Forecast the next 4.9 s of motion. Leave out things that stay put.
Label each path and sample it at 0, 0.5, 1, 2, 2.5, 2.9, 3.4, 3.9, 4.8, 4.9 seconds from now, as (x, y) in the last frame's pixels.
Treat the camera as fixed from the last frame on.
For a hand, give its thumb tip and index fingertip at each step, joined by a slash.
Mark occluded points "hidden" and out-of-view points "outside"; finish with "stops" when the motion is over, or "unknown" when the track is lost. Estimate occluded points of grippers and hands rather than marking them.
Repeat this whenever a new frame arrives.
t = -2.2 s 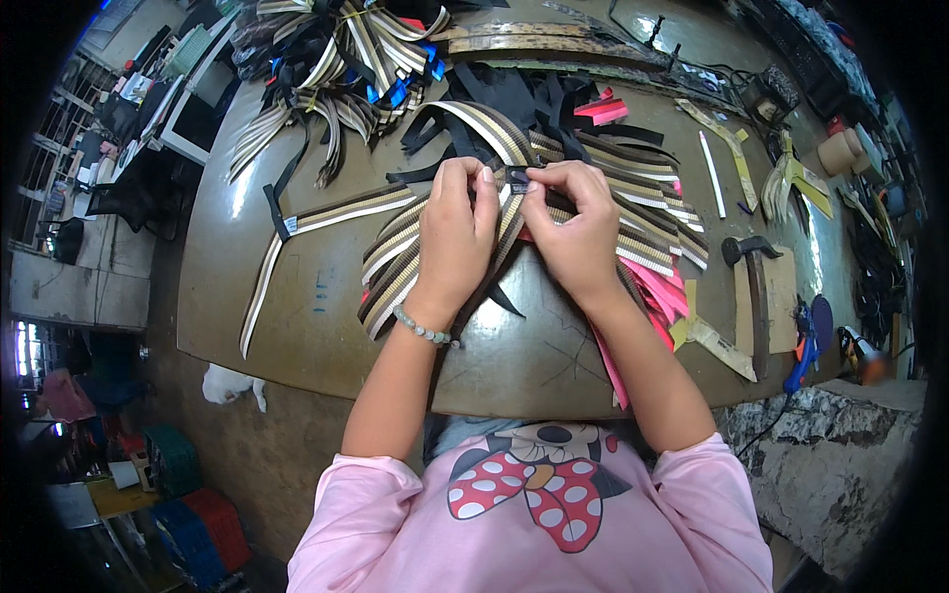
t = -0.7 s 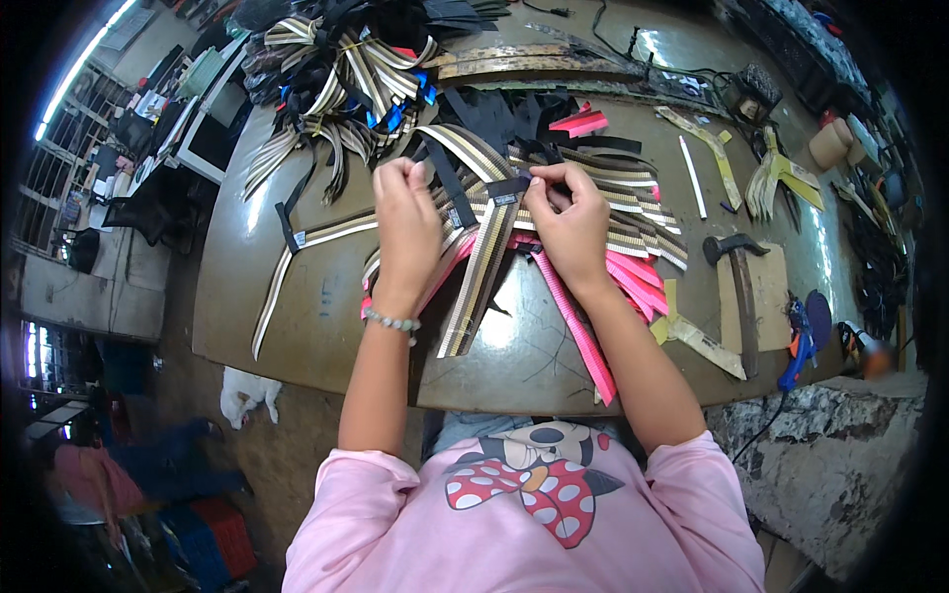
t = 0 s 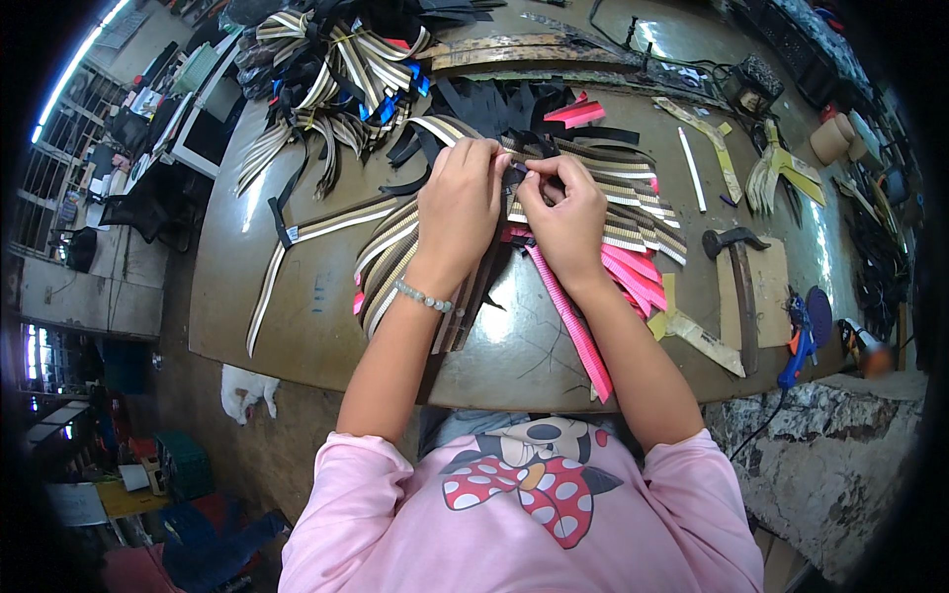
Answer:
brown striped sandal strap with black tab: (510, 175) (499, 185) (428, 122) (488, 191) (478, 177) (478, 177) (372, 128) (267, 249) stops
brown striped sandal strap with black tab: (455, 203) (455, 203) (455, 203) (455, 203) (455, 203) (455, 203) (455, 203) (455, 203) (475, 202) (474, 202)
small purple seam ripper: (520, 166) (507, 165) (598, 124) (498, 184) (525, 156) (539, 150) (591, 126) (523, 163) (477, 185) (474, 186)
left hand: (503, 159)/(492, 153) (503, 239)/(493, 230) (456, 156)/(456, 146) (478, 207)/(477, 195) (506, 259)/(508, 253) (446, 153)/(435, 109) (337, 138)/(337, 129) (402, 214)/(390, 199) (458, 184)/(455, 193) (457, 185)/(455, 193)
right hand: (530, 177)/(531, 169) (522, 173)/(521, 162) (611, 131)/(607, 120) (511, 203)/(508, 194) (539, 157)/(534, 150) (549, 153)/(543, 145) (597, 134)/(591, 124) (529, 164)/(523, 156) (492, 196)/(489, 186) (489, 195)/(488, 187)

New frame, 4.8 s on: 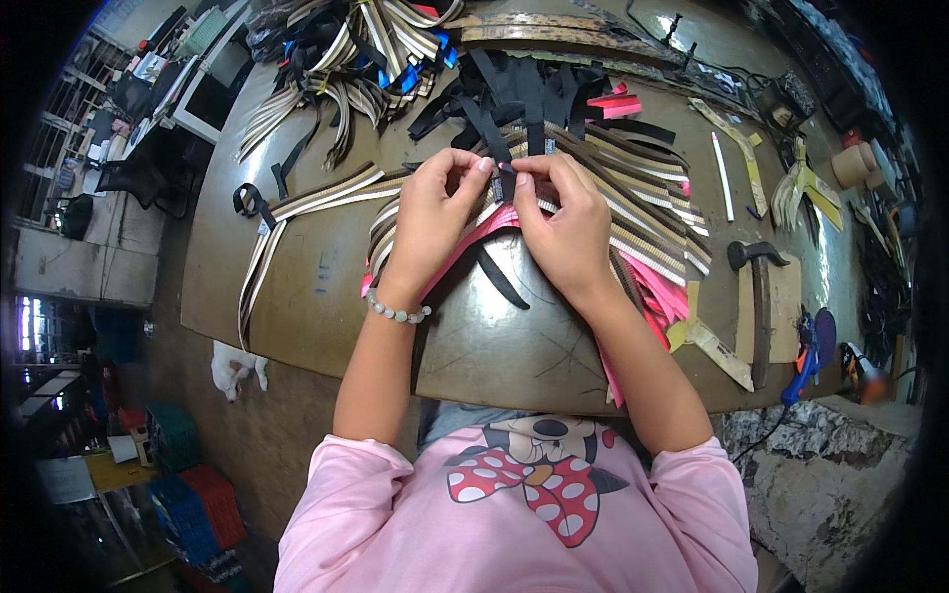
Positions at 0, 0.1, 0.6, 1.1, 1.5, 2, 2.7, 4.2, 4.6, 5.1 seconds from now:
brown striped sandal strap with black tab: (504, 185) (503, 186) (507, 189) (510, 192) (507, 171) (510, 179) (501, 186) (255, 221) (266, 219) (266, 219)
small purple seam ripper: (509, 168) (506, 168) (527, 148) (547, 148) (532, 150) (518, 169) hidden (625, 117) (579, 127) (556, 138)
left hand: (486, 164)/(481, 173) (484, 166)/(480, 173) (482, 192)/(479, 196) (502, 211)/(493, 181) (490, 184)/(492, 173) (495, 187)/(495, 191) (487, 197)/(488, 205) (292, 181)/(287, 174) (548, 152)/(521, 132) (532, 136)/(525, 139)
right hand: (524, 181)/(521, 171) (521, 180)/(520, 171) (536, 158)/(531, 148) (566, 151)/(558, 141) (568, 158)/(552, 139) (528, 182)/(527, 171) (512, 200)/(512, 188) (636, 126)/(622, 123) (590, 133)/(582, 129) (567, 143)/(567, 143)

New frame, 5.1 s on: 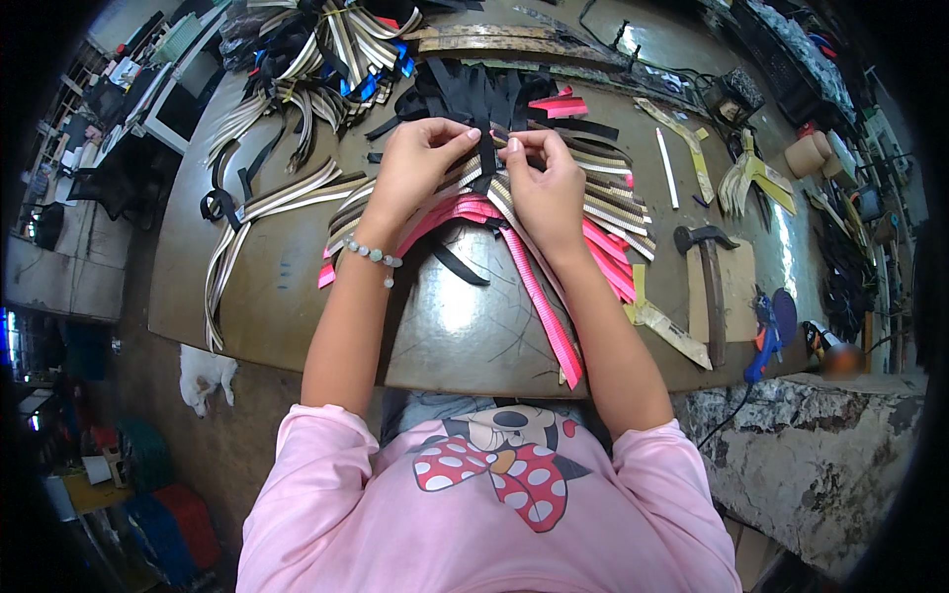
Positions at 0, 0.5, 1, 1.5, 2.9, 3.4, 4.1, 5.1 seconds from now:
brown striped sandal strap with black tab: (488, 153) (491, 160) (488, 158) (489, 158) (456, 172) (457, 173) (464, 171) (423, 186)
small purple seam ripper: (501, 136) (505, 143) (502, 145) (505, 146) (470, 162) (508, 157) (503, 159) (508, 142)
left hand: (479, 136)/(474, 140) (445, 150)/(430, 155) (474, 178)/(469, 162) (477, 200)/(462, 189) (440, 171)/(433, 177) (433, 170)/(429, 180) (485, 178)/(477, 170) (403, 183)/(397, 185)
right hand: (511, 141)/(512, 142) (509, 149)/(513, 148) (504, 171)/(507, 165) (509, 151)/(508, 150) (468, 176)/(476, 175) (505, 154)/(506, 156) (507, 163)/(509, 161) (505, 150)/(510, 149)

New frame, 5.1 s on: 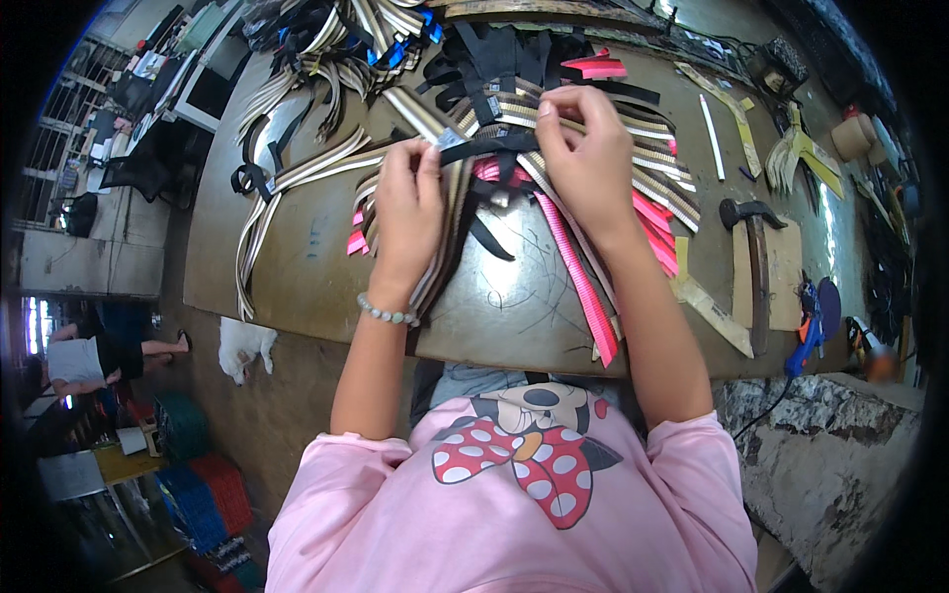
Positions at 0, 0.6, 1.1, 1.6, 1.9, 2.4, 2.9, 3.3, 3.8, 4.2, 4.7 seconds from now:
brown striped sandal strap with black tab: (452, 150) (474, 145) (488, 142) (401, 102) (259, 190) stops
brown striped sandal strap with black tab: (485, 111) (485, 111) (485, 111) (485, 111) (485, 111) (485, 111) (505, 137) (501, 139) (501, 133) (508, 140) (501, 133)
small purple seam ripper: (540, 102) (491, 142) (520, 124) (551, 107) (568, 97) (547, 100) (520, 119) (508, 128) (504, 127) (545, 104) (591, 75)
left hand: (432, 147)/(427, 149) (454, 143)/(454, 149) (523, 240)/(517, 220) (404, 100)/(388, 82) (247, 161)/(238, 167) (506, 150)/(484, 115) (493, 121)/(488, 127) (485, 125)/(477, 132) (483, 127)/(475, 135) (346, 132)/(340, 142) (488, 151)/(479, 119)
right hand: (536, 111)/(543, 110) (501, 154)/(503, 146) (556, 104)/(548, 104) (599, 94)/(592, 91) (582, 100)/(573, 98) (553, 107)/(552, 104) (526, 123)/(532, 123) (516, 132)/(523, 128) (506, 136)/(515, 132) (550, 96)/(547, 104) (611, 83)/(598, 78)

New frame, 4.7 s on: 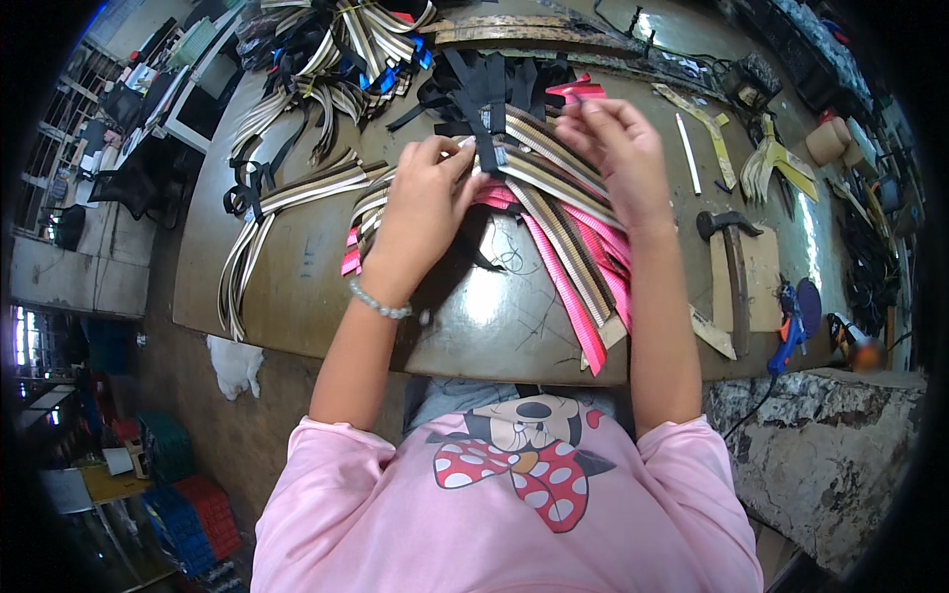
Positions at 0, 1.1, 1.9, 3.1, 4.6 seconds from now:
brown striped sandal strap with black tab: (489, 157) (480, 164) (478, 169) (480, 139) (483, 169)
small purple seam ripper: (574, 101) (491, 155) (483, 168) (654, 84) (487, 175)
left hand: (477, 175)/(469, 144) (467, 174)/(464, 179) (463, 179)/(460, 190) (459, 175)/(469, 158) (450, 175)/(447, 165)
right hand: (592, 108)/(580, 104) (495, 158)/(499, 157) (486, 177)/(493, 175) (663, 101)/(643, 89) (493, 176)/(497, 174)

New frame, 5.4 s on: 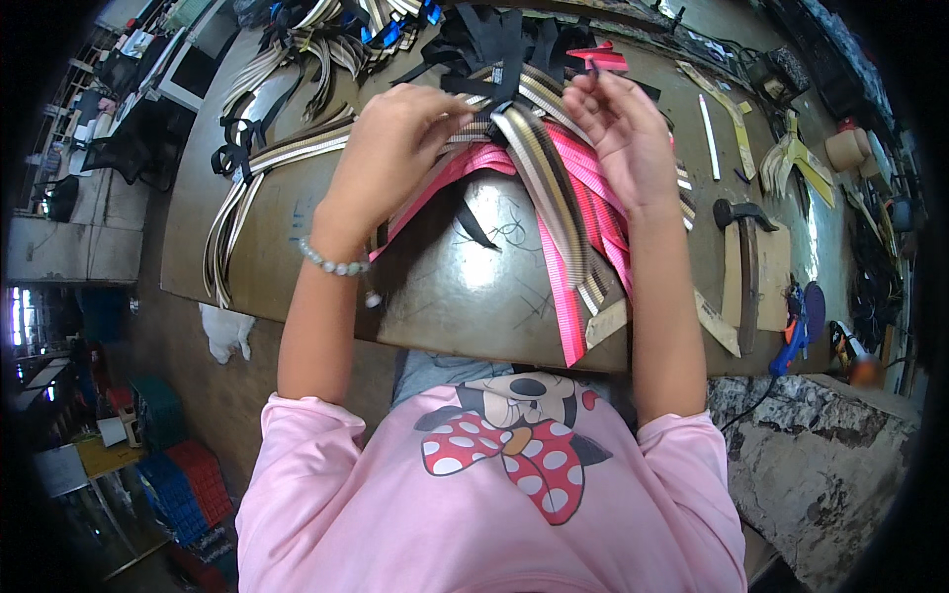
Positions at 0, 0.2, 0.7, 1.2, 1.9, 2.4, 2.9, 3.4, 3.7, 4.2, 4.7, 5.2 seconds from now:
brown striped sandal strap with black tab: (500, 101) (444, 90) (496, 103) (489, 111) (483, 112) (484, 110) (477, 97) (477, 101) (477, 101) (479, 95) (177, 129) (264, 111)
small purple seam ripper: (593, 71) (625, 64) (526, 96) (513, 116) (507, 116) (516, 106) (502, 82) (722, 282) (749, 275) (748, 227) (743, 182) (746, 207)
left hand: (455, 125)/(462, 102) (446, 80)/(456, 83) (494, 136)/(498, 113) (483, 131)/(476, 121) (466, 116)/(459, 113) (528, 288)/(524, 277) (517, 375)/(526, 361) (570, 383)/(592, 375) (647, 433)/(672, 429) (449, 98)/(477, 59) (172, 147)/(168, 135) (270, 119)/(267, 94)
right hand: (607, 80)/(592, 76) (634, 79)/(611, 63) (534, 96)/(532, 97) (520, 120)/(524, 118) (515, 125)/(517, 106) (524, 106)/(525, 102) (512, 89)/(514, 78) (724, 293)/(733, 282) (749, 289)/(759, 277) (788, 184)/(792, 180) (749, 200)/(747, 197) (751, 215)/(754, 219)

